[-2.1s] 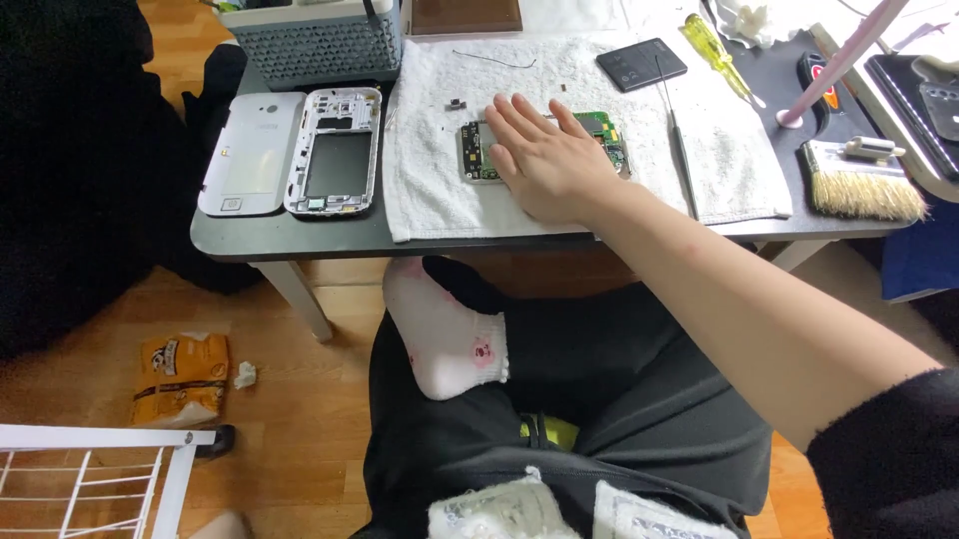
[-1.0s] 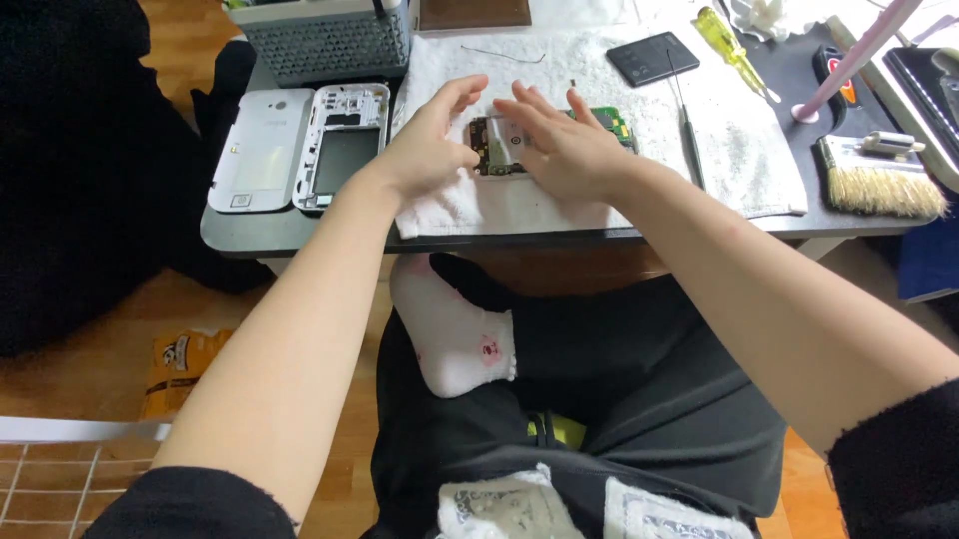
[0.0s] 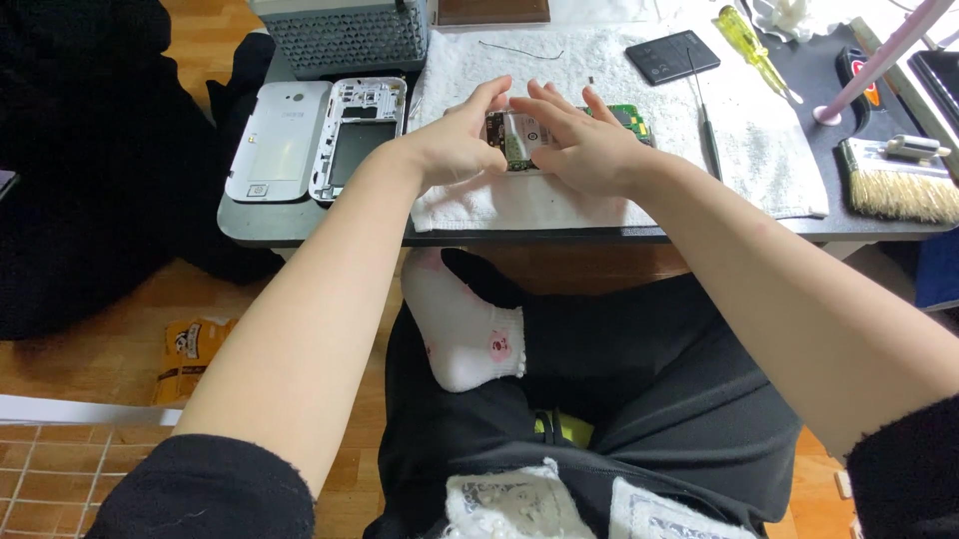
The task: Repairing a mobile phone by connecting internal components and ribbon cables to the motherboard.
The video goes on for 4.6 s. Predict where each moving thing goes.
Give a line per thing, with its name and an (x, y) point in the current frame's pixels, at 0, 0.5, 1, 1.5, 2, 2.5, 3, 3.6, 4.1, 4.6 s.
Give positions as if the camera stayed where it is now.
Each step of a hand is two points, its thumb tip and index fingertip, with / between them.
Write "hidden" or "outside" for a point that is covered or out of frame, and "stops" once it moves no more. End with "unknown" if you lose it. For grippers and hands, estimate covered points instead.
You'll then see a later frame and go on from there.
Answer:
left hand: (502, 165)/(508, 75) (501, 162)/(509, 82) (508, 164)/(537, 83) (497, 166)/(541, 82) (498, 161)/(550, 84) (497, 160)/(549, 86) (505, 152)/(553, 89) (513, 156)/(533, 71) (513, 156)/(528, 106) (519, 144)/(524, 119)
right hand: (541, 151)/(506, 102) (540, 149)/(505, 106) (536, 145)/(505, 106) (543, 152)/(505, 113) (543, 153)/(517, 138) (543, 153)/(513, 140) (541, 150)/(517, 136) (552, 142)/(535, 75) (564, 136)/(546, 64) (571, 140)/(544, 69)

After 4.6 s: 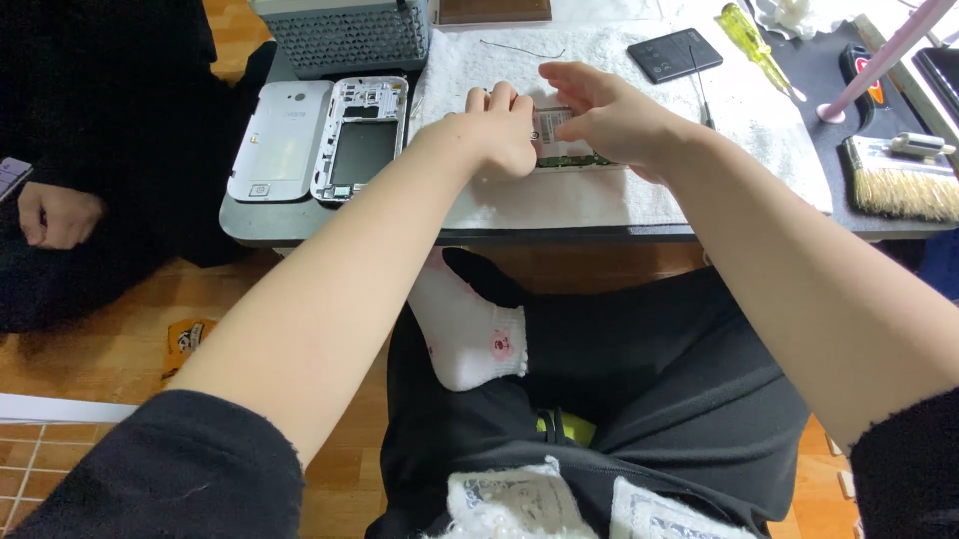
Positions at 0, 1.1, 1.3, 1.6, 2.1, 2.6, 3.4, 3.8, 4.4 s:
left hand: (518, 143)/(523, 119) (522, 151)/(527, 103) (526, 137)/(529, 100) (534, 130)/(535, 86) (541, 138)/(546, 90) (536, 122)/(552, 91) (542, 105)/(551, 92) (562, 107)/(559, 93) (584, 130)/(565, 90)
right hand: (570, 139)/(543, 69) (552, 152)/(526, 86) (556, 151)/(527, 84) (557, 153)/(530, 67) (563, 138)/(550, 50) (619, 117)/(612, 83) (623, 121)/(607, 110) (627, 119)/(603, 107) (619, 121)/(601, 111)

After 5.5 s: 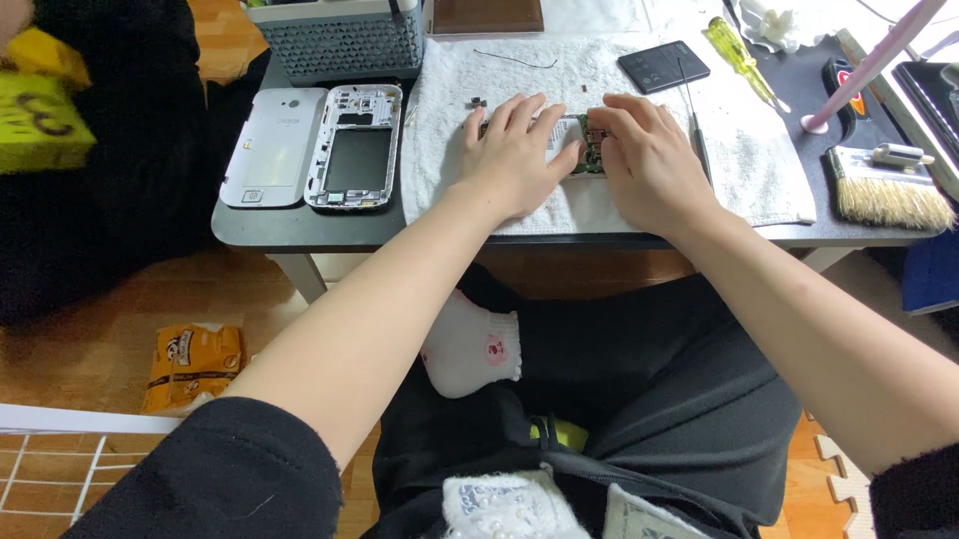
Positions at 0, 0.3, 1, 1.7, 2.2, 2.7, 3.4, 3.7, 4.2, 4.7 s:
small thin metal screwdriver: hidden (624, 161) (635, 160) (646, 159) (650, 160) (648, 170) (644, 183) (662, 192) (671, 218) (686, 200)
left hand: (578, 140)/(562, 106) (572, 139)/(562, 107) (591, 167)/(593, 129) (617, 154)/(588, 148) (609, 148)/(597, 137) (592, 147)/(603, 159) (594, 156)/(612, 153) (602, 160)/(607, 165) (596, 159)/(600, 170) (593, 166)/(599, 172)
right hand: (611, 135)/(591, 119) (611, 139)/(592, 122) (624, 134)/(620, 93) (672, 143)/(670, 90) (700, 144)/(667, 111) (670, 141)/(639, 143) (678, 100)/(673, 171) (663, 98)/(680, 130) (631, 167)/(634, 158) (624, 160)/(626, 159)

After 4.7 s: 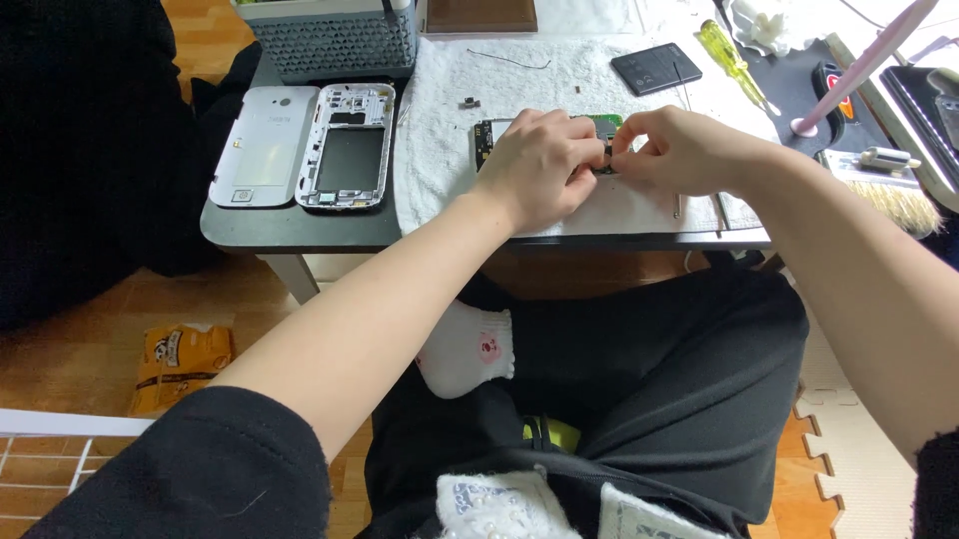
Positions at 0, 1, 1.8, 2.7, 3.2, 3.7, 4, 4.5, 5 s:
small thin metal screwdriver: (677, 204) (672, 189) (670, 191) (690, 145) (648, 101) hidden hidden hidden hidden
left hand: (586, 169)/(592, 174) (592, 172)/(612, 158) (607, 181)/(601, 177) (610, 187)/(617, 172) (613, 183)/(619, 171) (608, 185)/(620, 164) (606, 170)/(616, 159) (593, 150)/(596, 120) (598, 153)/(594, 97)
right hand: (616, 163)/(619, 162) (641, 114)/(631, 136) (629, 121)/(625, 129) (660, 84)/(643, 111) (654, 109)/(646, 83) (632, 148)/(613, 137) (623, 158)/(621, 153) (618, 164)/(621, 164) (617, 164)/(627, 174)

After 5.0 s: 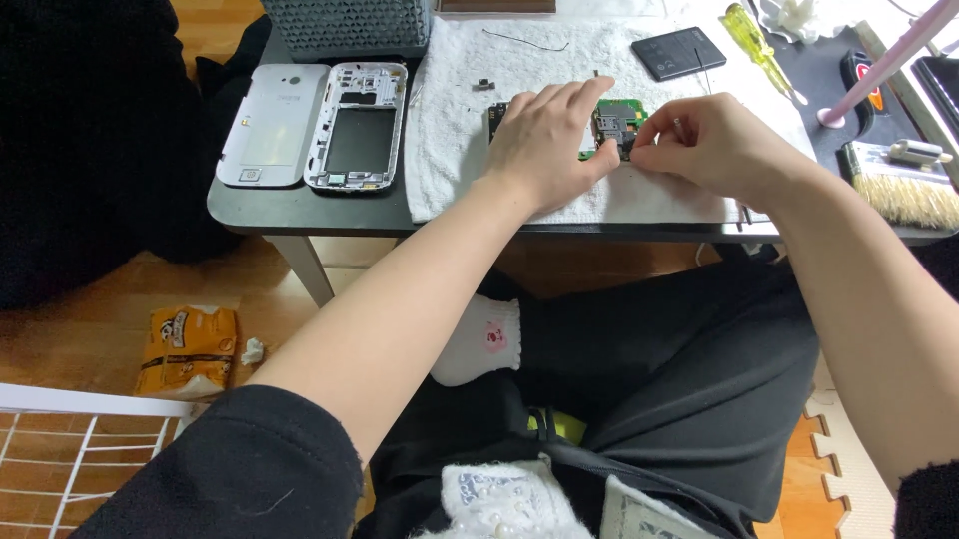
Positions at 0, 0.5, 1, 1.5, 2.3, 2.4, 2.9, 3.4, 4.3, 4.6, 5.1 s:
left hand: (614, 141)/(612, 83) (624, 173)/(615, 97) (621, 158)/(617, 99) (622, 147)/(615, 97) (618, 141)/(614, 99) (617, 140)/(615, 100) (628, 164)/(616, 98) (625, 158)/(612, 108) (564, 92)/(578, 56) (567, 125)/(549, 75) (575, 135)/(568, 98)
right hand: (634, 154)/(643, 164) (637, 151)/(644, 164) (638, 146)/(641, 156) (629, 145)/(636, 151) (631, 142)/(638, 150) (630, 143)/(638, 151) (629, 142)/(626, 122) (632, 144)/(634, 96) stops

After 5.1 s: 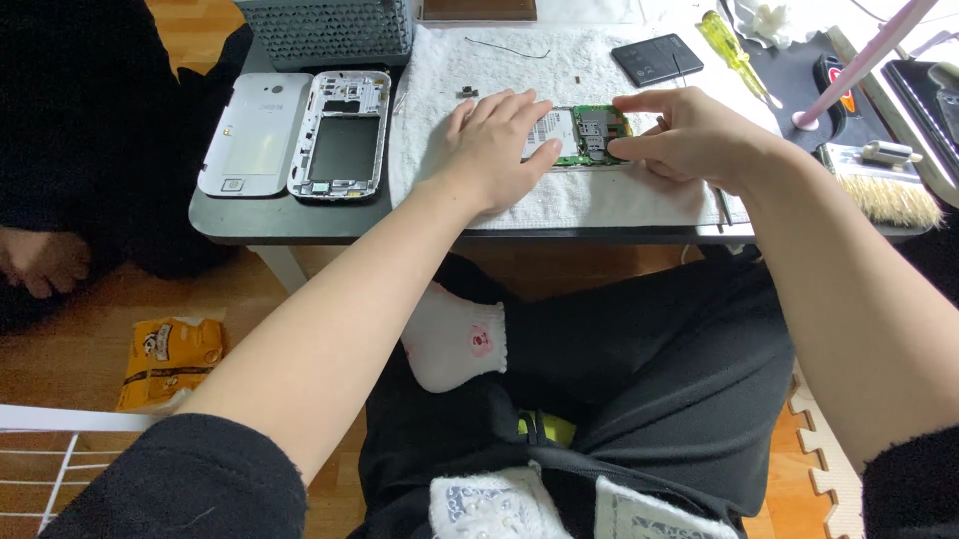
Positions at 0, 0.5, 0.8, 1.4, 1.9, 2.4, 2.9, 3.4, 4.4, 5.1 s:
left hand: (557, 139)/(550, 102) (559, 140)/(549, 100) (562, 139)/(554, 103) (582, 157)/(588, 117) (603, 154)/(595, 109) (602, 160)/(593, 111) (600, 161)/(596, 109) (603, 156)/(596, 99) (598, 158)/(590, 118) (599, 161)/(595, 113)
right hand: (613, 147)/(613, 107) (612, 146)/(611, 105) (613, 149)/(616, 108) (609, 146)/(616, 108) (611, 144)/(617, 103) (610, 146)/(615, 109) (611, 146)/(615, 110) (610, 143)/(612, 105) (619, 148)/(623, 122) (613, 157)/(620, 164)

